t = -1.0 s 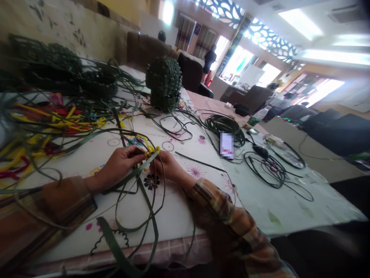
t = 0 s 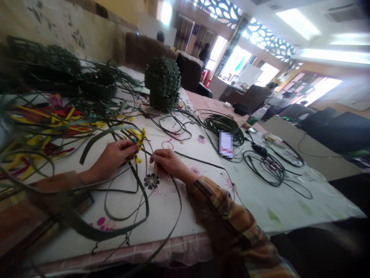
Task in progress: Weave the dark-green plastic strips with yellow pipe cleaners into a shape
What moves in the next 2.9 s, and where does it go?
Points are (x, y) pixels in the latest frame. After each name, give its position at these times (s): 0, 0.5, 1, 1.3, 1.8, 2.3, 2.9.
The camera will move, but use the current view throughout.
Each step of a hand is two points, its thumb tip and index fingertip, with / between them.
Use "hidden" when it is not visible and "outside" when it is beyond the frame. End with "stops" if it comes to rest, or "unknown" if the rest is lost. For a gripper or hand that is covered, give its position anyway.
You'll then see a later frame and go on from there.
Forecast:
green plastic strips tied with yellow pipe cleaners: (139, 144) (147, 152) (150, 154) (149, 156) (149, 152) (141, 145) (139, 145)
left hand: (143, 148)/(139, 150) (148, 154)/(144, 157) (149, 159)/(144, 163) (150, 160)/(147, 161) (149, 156)/(141, 161) (142, 148)/(137, 153) (143, 148)/(135, 154)
right hand: (150, 158)/(151, 164) (147, 157)/(147, 164) (149, 155)/(149, 157) (150, 158)/(148, 157) (146, 153)/(150, 156) (145, 166)/(146, 167) (146, 166)/(145, 170)

